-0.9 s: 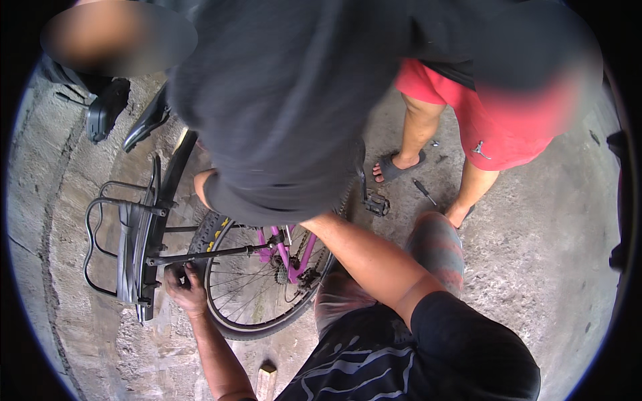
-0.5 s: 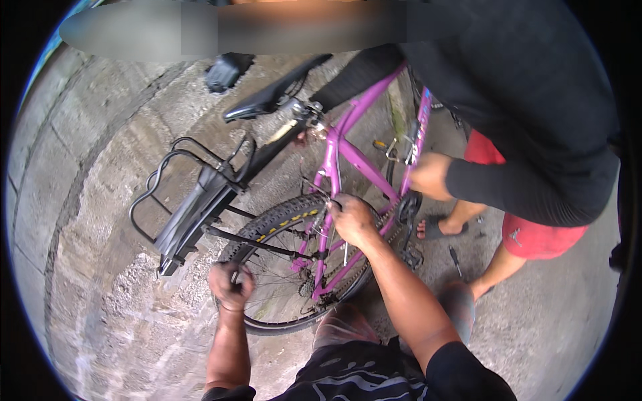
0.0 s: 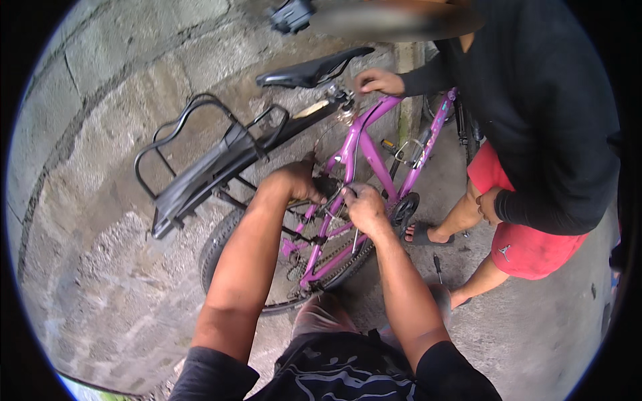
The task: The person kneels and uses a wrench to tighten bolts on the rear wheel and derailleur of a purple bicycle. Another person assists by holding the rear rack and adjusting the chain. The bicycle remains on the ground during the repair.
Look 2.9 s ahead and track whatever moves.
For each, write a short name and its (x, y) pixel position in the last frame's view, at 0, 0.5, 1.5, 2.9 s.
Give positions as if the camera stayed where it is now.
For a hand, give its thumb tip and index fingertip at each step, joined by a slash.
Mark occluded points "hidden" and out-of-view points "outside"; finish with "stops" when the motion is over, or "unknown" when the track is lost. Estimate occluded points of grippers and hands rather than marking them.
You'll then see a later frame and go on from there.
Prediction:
left hand: (322, 206)/(311, 155) (339, 203)/(328, 154) (338, 198)/(327, 155) (341, 195)/(330, 154)

